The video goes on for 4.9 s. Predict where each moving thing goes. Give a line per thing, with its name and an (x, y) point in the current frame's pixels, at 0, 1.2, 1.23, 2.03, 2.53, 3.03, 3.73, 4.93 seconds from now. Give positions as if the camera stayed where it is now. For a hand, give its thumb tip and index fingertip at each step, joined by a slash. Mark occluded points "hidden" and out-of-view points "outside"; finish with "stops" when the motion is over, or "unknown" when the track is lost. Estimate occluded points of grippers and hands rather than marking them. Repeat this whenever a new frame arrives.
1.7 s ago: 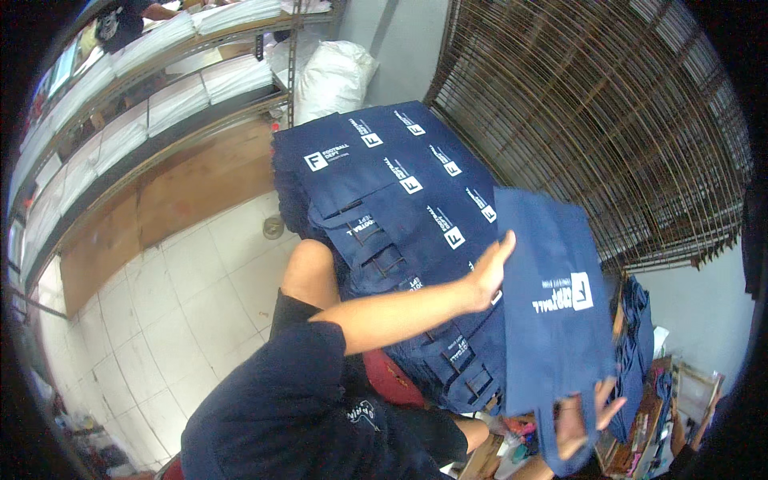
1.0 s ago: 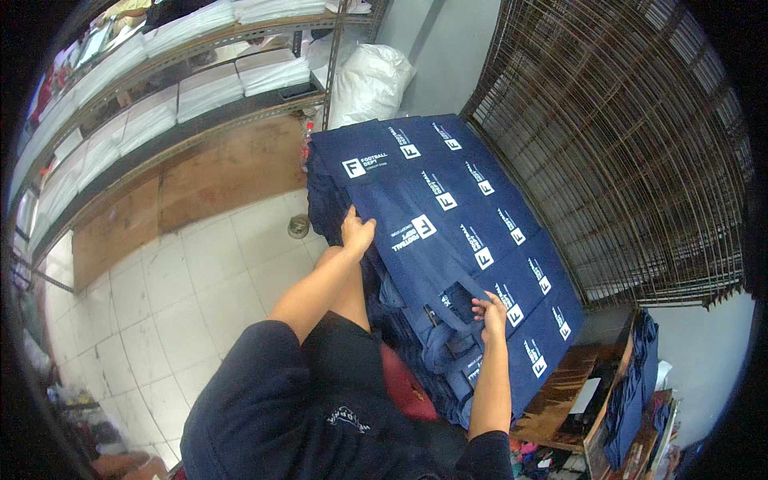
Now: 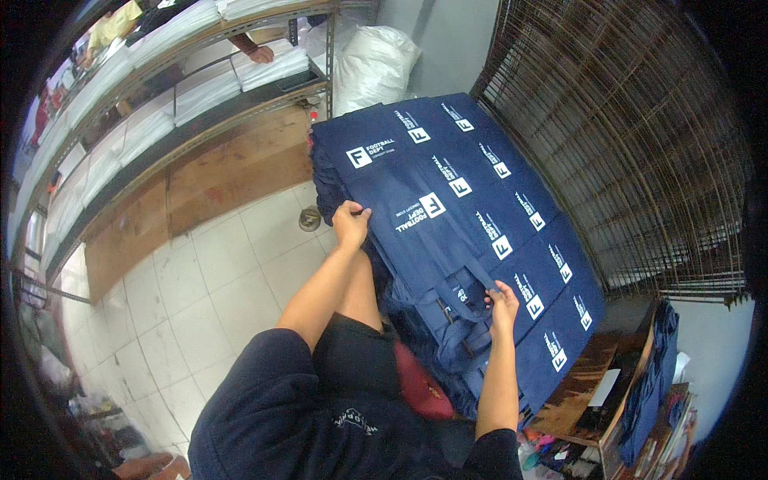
navy printed tote bag: hidden hidden hidden (668, 438) (650, 437) (652, 437) (629, 434) (472, 292)
left hand: (368, 211)/(359, 209) (350, 209)/(342, 203) (349, 209)/(341, 202) (342, 189)/(327, 179) (343, 216)/(336, 203) (358, 233)/(351, 218) (558, 365)/(560, 406) (416, 272)/(409, 269)
right hand: (491, 292)/(495, 282) (529, 359)/(536, 352) (534, 367)/(540, 360) (638, 451)/(632, 455) (635, 426)/(641, 427) (647, 425)/(649, 424) unknown

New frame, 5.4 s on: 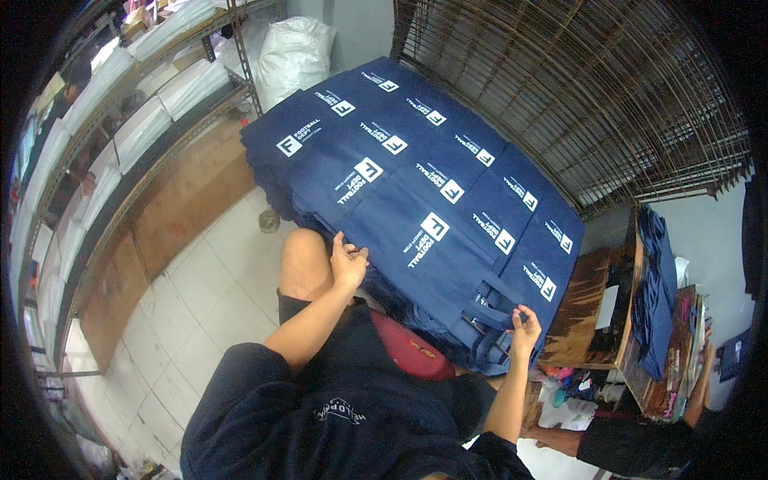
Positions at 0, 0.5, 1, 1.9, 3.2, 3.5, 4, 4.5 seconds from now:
navy printed tote bag: hidden hidden hidden (657, 329) (547, 308) (520, 294) (473, 296) (472, 295)
left hand: (365, 250)/(341, 233) (360, 248)/(332, 230) (355, 249)/(327, 228) (352, 259)/(328, 227) (533, 266)/(544, 245) (544, 261)/(555, 242) (413, 284)/(410, 263) (411, 282)/(409, 267)
right hand: (515, 313)/(520, 306) (512, 313)/(515, 307) (505, 318)/(509, 312) (625, 354)/(642, 350) (574, 397)/(570, 371) (571, 398)/(561, 370) (546, 354)/(552, 352) (554, 351)/(556, 348)

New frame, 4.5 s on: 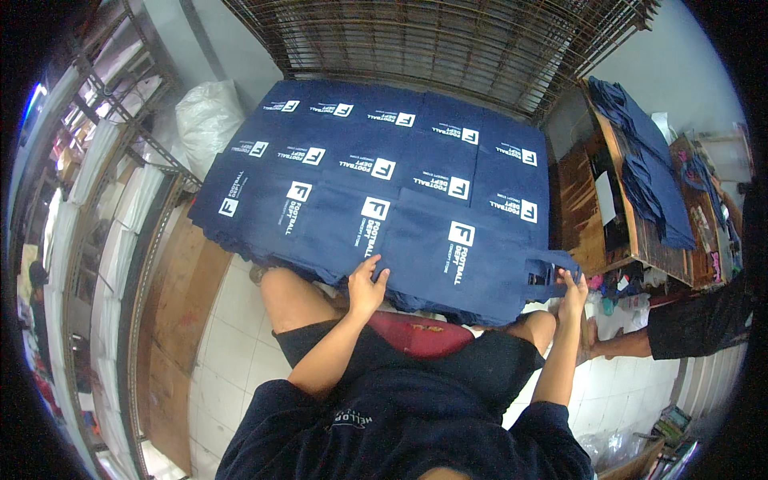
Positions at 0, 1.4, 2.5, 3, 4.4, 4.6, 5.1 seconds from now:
wire grid drying rack shelf: hidden hidden (400, 29) (370, 177) stops
navy printed tote bag: hidden hidden hidden hidden (669, 213) (705, 237) (671, 231)
left hand: (386, 271)/(378, 258) (382, 276)/(367, 256) (436, 352)/(427, 338) (435, 351)/(426, 338) (420, 356)/(414, 345) (457, 360)/(455, 347) (497, 211)/(512, 187)
right hand: (566, 270)/(567, 266) (558, 276)/(572, 269) (574, 37)/(576, 33) (488, 282)/(489, 275) (683, 254)/(695, 283) (721, 236)/(739, 268) unknown

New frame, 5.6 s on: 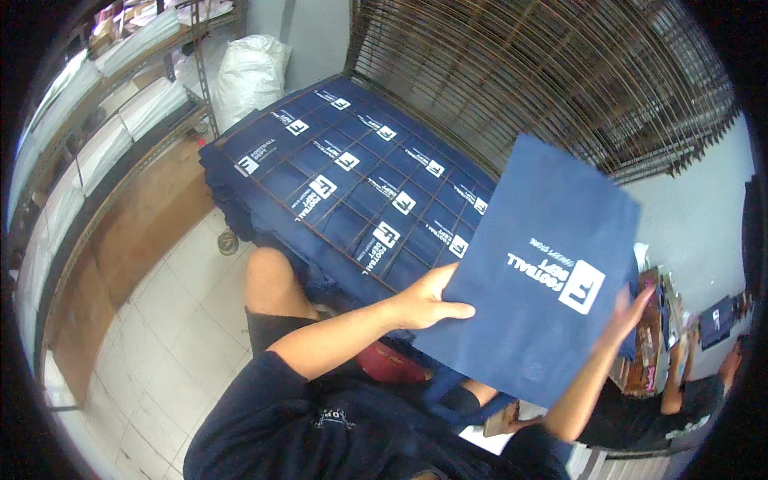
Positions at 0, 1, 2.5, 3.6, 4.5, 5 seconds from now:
navy printed tote bag: (542, 274) (354, 70) (338, 99) stops
navy printed tote bag: hidden hidden hidden (603, 308) (630, 293) (484, 271)
left hand: (472, 315)/(485, 269) (193, 61)/(196, 40) (356, 212)/(353, 194) (477, 314)/(481, 330) (526, 327)/(530, 312) (438, 287)/(457, 246)
right hand: (638, 282)/(623, 265) (348, 118)/(379, 107) (376, 126)/(387, 116) (599, 332)/(608, 341) (650, 308)/(657, 288) (491, 353)/(508, 324)

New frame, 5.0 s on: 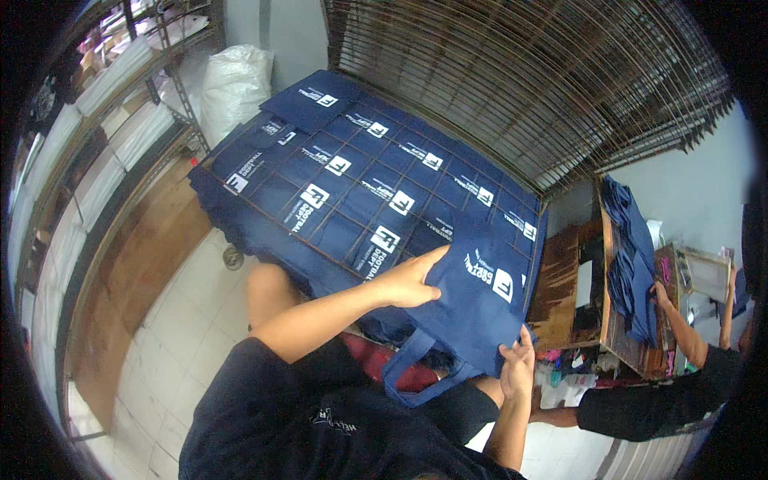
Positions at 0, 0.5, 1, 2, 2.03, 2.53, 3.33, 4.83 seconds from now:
navy printed tote bag: (478, 283) (423, 226) (386, 109) (364, 125) stops
left hand: (437, 293)/(454, 246) (372, 237)/(384, 198) (333, 165)/(308, 130) (390, 264)/(389, 244) (390, 263)/(389, 243) (388, 258)/(386, 240) (386, 264)/(386, 249) (386, 384)/(383, 368)
right hand: (500, 353)/(516, 320) (451, 308)/(474, 280) (395, 169)/(416, 157) (386, 160)/(404, 150) (386, 159)/(404, 149) (386, 156)/(403, 149) (490, 248)/(505, 235) (577, 332)/(598, 326)

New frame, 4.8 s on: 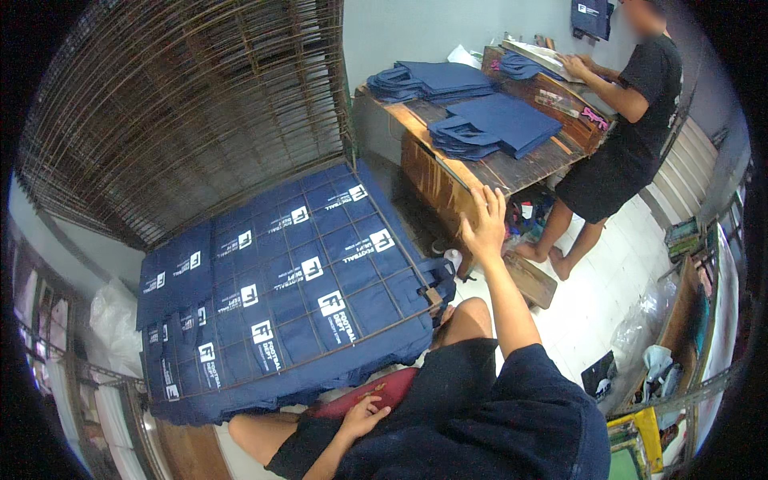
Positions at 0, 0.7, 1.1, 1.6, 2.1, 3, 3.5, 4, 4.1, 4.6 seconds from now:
navy printed tote bag: hidden hidden hidden (521, 93) (517, 115) (517, 116) (391, 64) (218, 324) (202, 332) (216, 237)
left hand: (389, 410)/(379, 400) (390, 408)/(380, 399) (385, 409)/(374, 402) (378, 410)/(368, 405) (381, 410)/(374, 402) (395, 403)/(383, 396) (411, 403)/(403, 388) (420, 401)/(416, 387) (422, 400)/(418, 389) (440, 389)/(440, 377)
right hand: (468, 216)/(476, 191) (470, 207)/(485, 184) (527, 120)/(523, 125) (528, 109)/(505, 117) (494, 115)/(495, 120) (543, 92)/(553, 100) (405, 92)/(376, 78) (210, 271)/(194, 275) (200, 280)/(182, 287) (261, 240)/(253, 220)

